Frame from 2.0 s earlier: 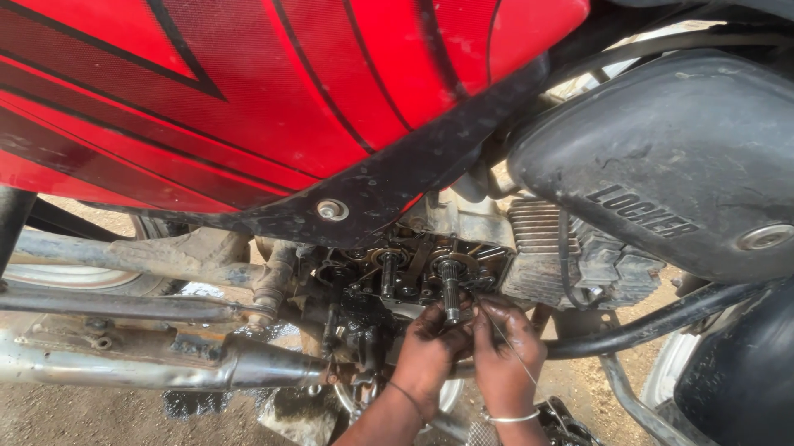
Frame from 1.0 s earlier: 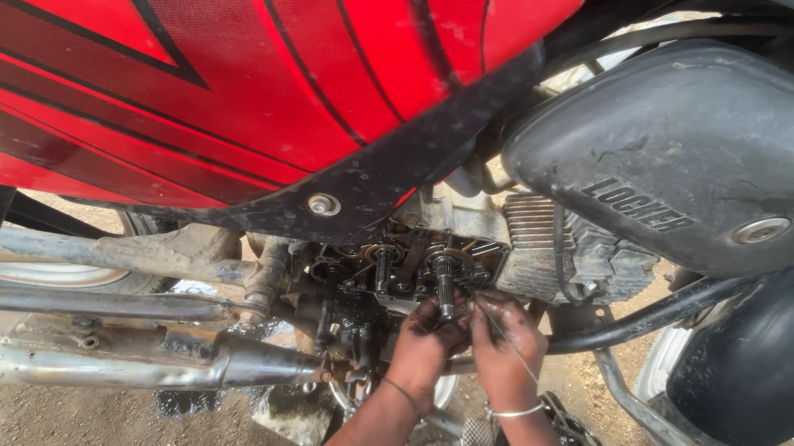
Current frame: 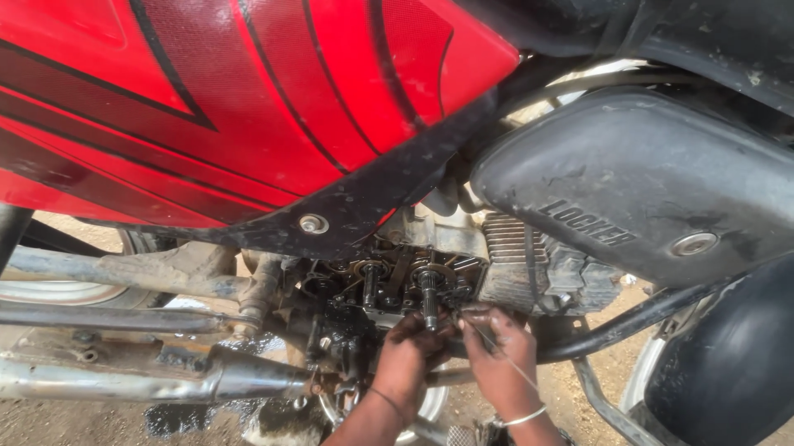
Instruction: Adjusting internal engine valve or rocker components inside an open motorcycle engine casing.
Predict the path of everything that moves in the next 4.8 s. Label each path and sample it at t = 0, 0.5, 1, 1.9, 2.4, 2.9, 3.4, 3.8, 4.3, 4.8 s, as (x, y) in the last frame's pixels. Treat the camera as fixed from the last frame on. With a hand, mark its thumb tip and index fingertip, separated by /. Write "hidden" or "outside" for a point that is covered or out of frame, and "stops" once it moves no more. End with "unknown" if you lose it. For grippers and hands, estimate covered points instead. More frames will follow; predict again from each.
thin metal wire rod: (499, 349) (494, 357) (475, 367) (476, 364) (475, 385) (512, 337) (502, 335) (510, 333) (500, 327) (484, 291)
right hand: (463, 329)/(462, 316) (463, 327)/(466, 309) (454, 328)/(457, 313) (456, 327)/(455, 312) (448, 344)/(452, 337) (472, 321)/(473, 310) (465, 319)/(466, 306) (469, 314)/(465, 307) (465, 311)/(463, 305) (462, 300)/(467, 294)

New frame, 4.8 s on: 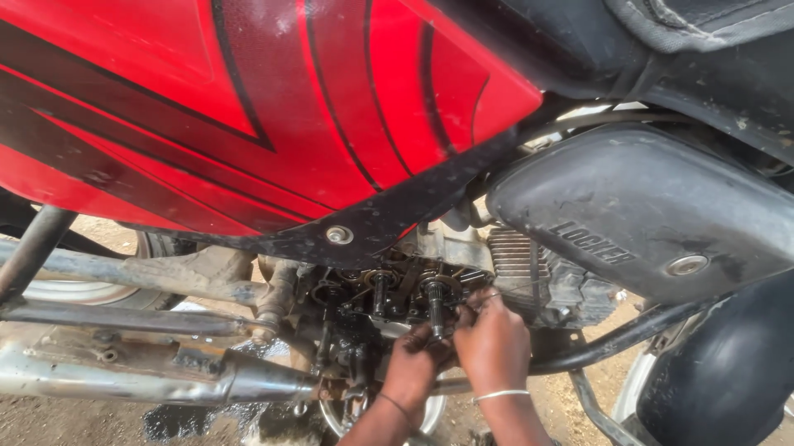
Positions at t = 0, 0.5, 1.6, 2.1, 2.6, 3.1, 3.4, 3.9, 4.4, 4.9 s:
thin metal wire rod: (486, 301) hidden hidden hidden (519, 312) (524, 310) hidden hidden hidden hidden
right hand: (466, 309)/(470, 304) (466, 306)/(468, 303) (467, 308)/(469, 304) (470, 304)/(467, 286) (476, 305)/(484, 307) (478, 309)/(484, 305) (471, 311)/(478, 301) (467, 302)/(467, 279) (463, 308)/(461, 299) (457, 297)/(468, 293)

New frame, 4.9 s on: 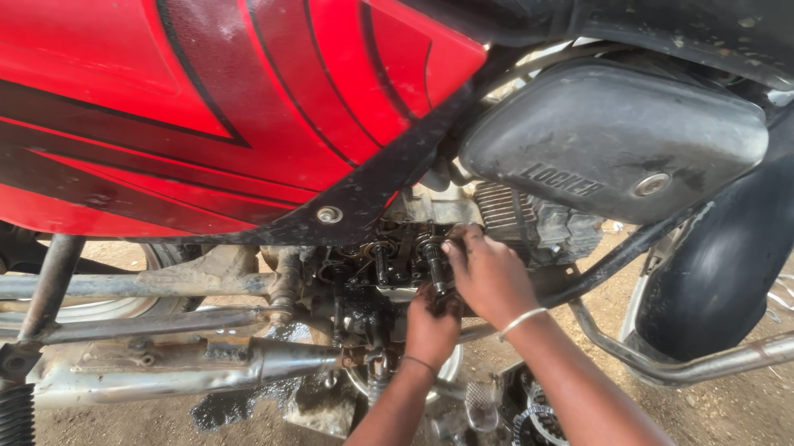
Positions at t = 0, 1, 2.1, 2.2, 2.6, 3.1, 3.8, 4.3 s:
thin metal wire rod: hidden (532, 272) (528, 285) (524, 290) (527, 262) (525, 277) (518, 277) (489, 239)
right hand: (447, 249)/(458, 244) (500, 274)/(494, 259) (497, 283)/(490, 279) (497, 285)/(491, 279) (502, 262)/(498, 254) (509, 271)/(509, 264) (504, 273)/(498, 271) (483, 250)/(475, 238)

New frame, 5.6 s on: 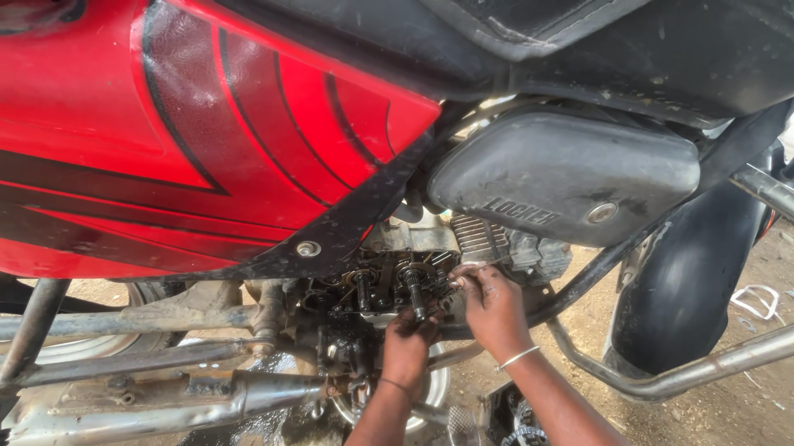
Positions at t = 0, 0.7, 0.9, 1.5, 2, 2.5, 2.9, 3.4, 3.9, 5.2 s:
thin metal wire rod: (465, 273) (466, 277) (465, 282) hidden hidden hidden hidden (473, 329) (476, 345) (504, 303)
right hand: (464, 282)/(455, 273) (464, 286)/(454, 276) (465, 291)/(456, 280) (458, 270)/(442, 262) (459, 301)/(447, 288) (458, 275)/(442, 262) (448, 276)/(442, 278) (457, 329)/(456, 314) (451, 323)/(453, 309) (471, 298)/(475, 295)

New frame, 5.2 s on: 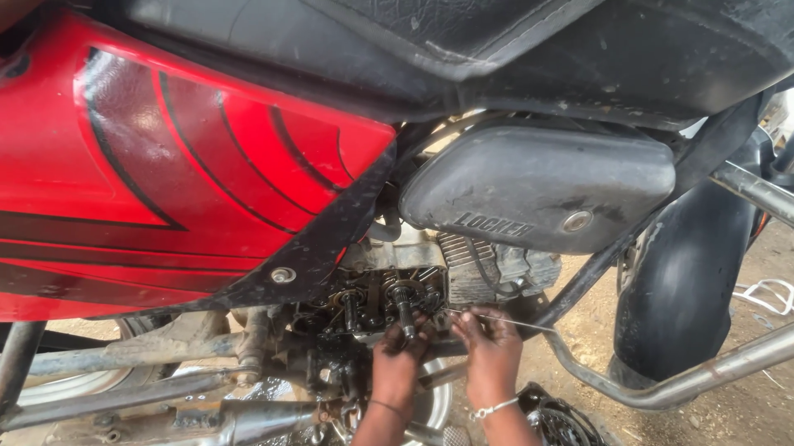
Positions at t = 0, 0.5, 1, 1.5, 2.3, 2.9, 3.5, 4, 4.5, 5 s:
thin metal wire rod: (499, 320) (500, 324) (477, 328) (484, 323) stops
left hand: (424, 334)/(426, 318) (426, 336)/(426, 317) (426, 340)/(423, 319) (435, 345)/(421, 320) (429, 347)/(419, 320) stops
right hand: (464, 316)/(469, 312) (451, 317)/(458, 312) (448, 319)/(452, 316) (442, 312)/(451, 311) stops

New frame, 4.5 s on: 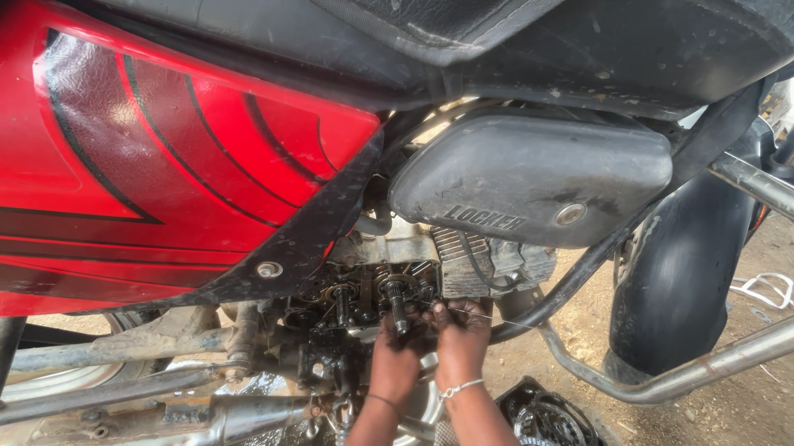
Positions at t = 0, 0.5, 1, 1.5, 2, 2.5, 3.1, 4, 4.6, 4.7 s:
thin metal wire rod: (480, 316) (481, 316) (481, 318) (480, 318) (479, 317) (479, 319) (472, 321) (459, 329) (465, 327) (461, 333)
right hand: (437, 307)/(449, 305) (438, 307)/(450, 305) (439, 307)/(450, 305) (437, 307)/(450, 306) (437, 307)/(449, 306) (438, 307)/(450, 306) (431, 311)/(438, 309) (427, 311)/(430, 312) (434, 315)/(441, 317) (432, 317)/(437, 319)

